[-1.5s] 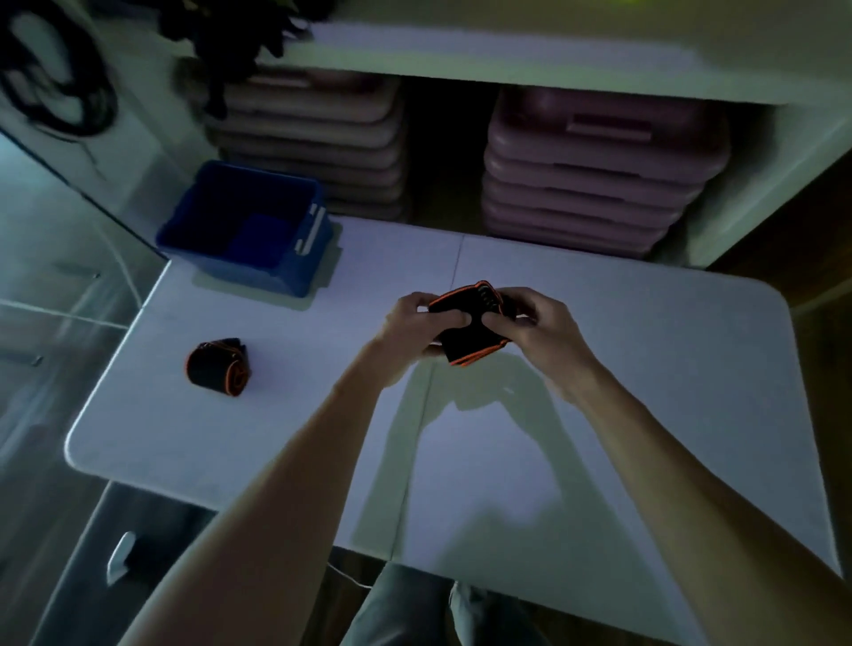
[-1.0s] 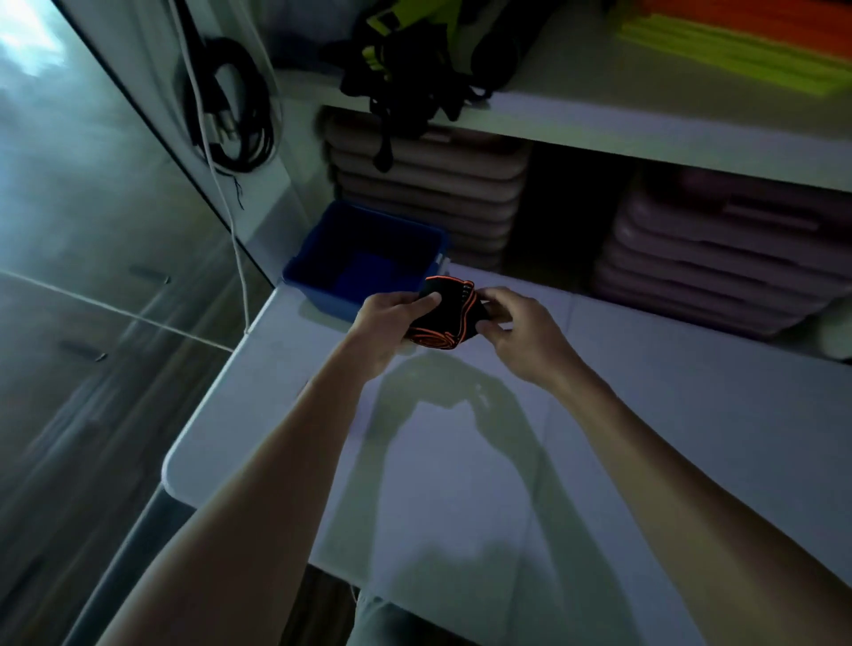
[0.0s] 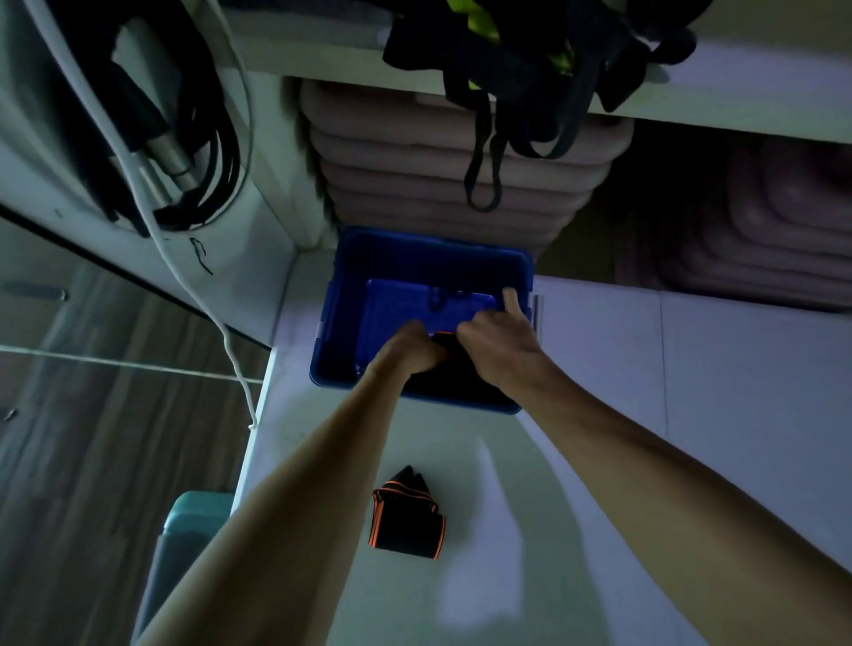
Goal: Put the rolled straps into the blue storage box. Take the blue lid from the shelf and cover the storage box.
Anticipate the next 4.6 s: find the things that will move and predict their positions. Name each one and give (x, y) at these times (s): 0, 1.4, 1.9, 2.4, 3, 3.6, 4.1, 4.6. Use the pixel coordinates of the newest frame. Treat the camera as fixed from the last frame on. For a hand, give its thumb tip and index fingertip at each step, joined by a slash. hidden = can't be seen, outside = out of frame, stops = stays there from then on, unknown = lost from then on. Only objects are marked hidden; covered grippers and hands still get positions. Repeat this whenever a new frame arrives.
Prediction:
rolled black strap with orange edges: (450, 353) (467, 381) hidden hidden hidden hidden hidden hidden
rolled black strap with orange edges: (407, 518) (404, 523) (415, 420) (408, 335) (415, 350) hidden hidden hidden
left hand: (445, 351)/(437, 354) (406, 555)/(412, 551) (421, 443)/(390, 421) (417, 336)/(389, 325) (403, 342)/(386, 337) unknown
right hand: (492, 344)/(481, 358) (410, 535)/(407, 498) (437, 451)/(428, 403) (430, 351)/(424, 353) (440, 338)/(425, 341) unknown

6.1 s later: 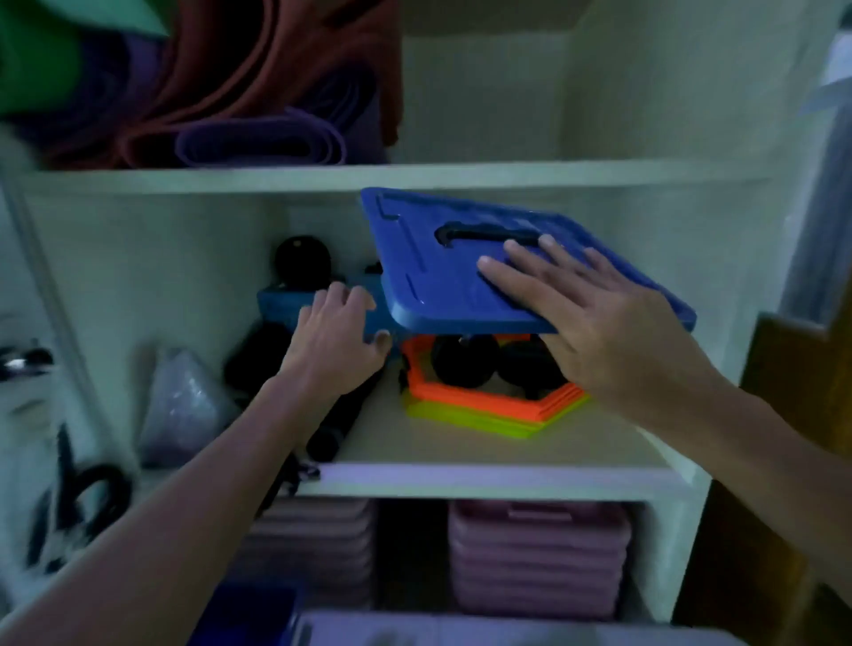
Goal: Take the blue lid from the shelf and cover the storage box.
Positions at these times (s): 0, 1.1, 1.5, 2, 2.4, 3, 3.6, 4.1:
blue storage box: (246, 617) (246, 617) (246, 617) (246, 617) (246, 617) (246, 617) outside outside
blue lid with black handle: (513, 262) outside outside outside outside outside outside outside
left hand: (385, 329)/(371, 298) outside (116, 636)/(131, 623) outside/(239, 622) outside/(242, 622) outside/(244, 621) outside outside
right hand: (547, 313)/(499, 259) outside/(283, 643) outside outside outside outside outside outside

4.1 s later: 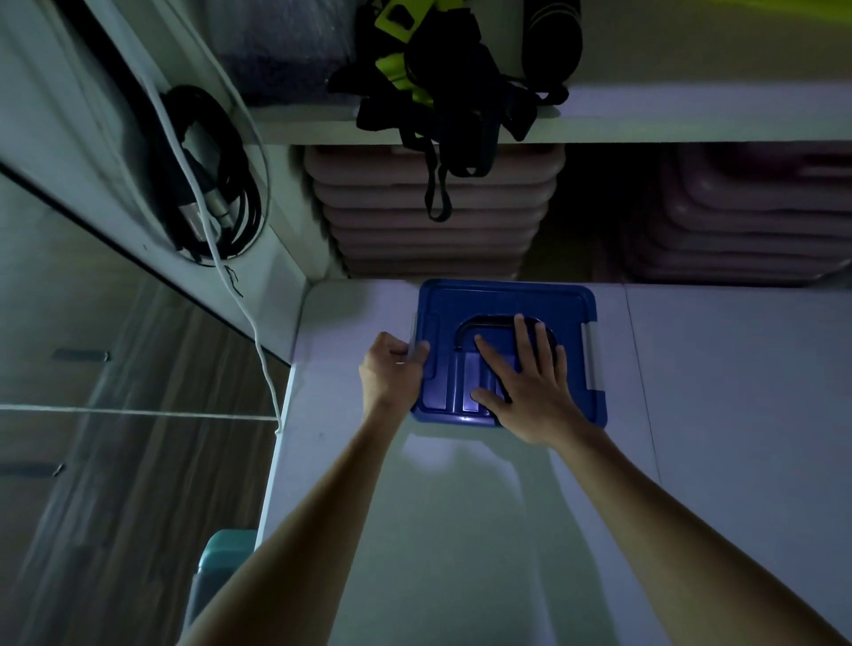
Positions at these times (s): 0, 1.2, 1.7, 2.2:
blue storage box: (509, 364) (493, 363) (612, 329) (603, 317)
blue lid with black handle: (509, 353) (510, 356) (676, 309) (680, 293)
left hand: (420, 343)/(409, 356) (433, 343)/(423, 354) (576, 315)/(581, 328) (610, 295)/(587, 301)
right hand: (473, 386)/(481, 334) (596, 357)/(605, 339) (760, 314)/(773, 316) (756, 298)/(751, 275)

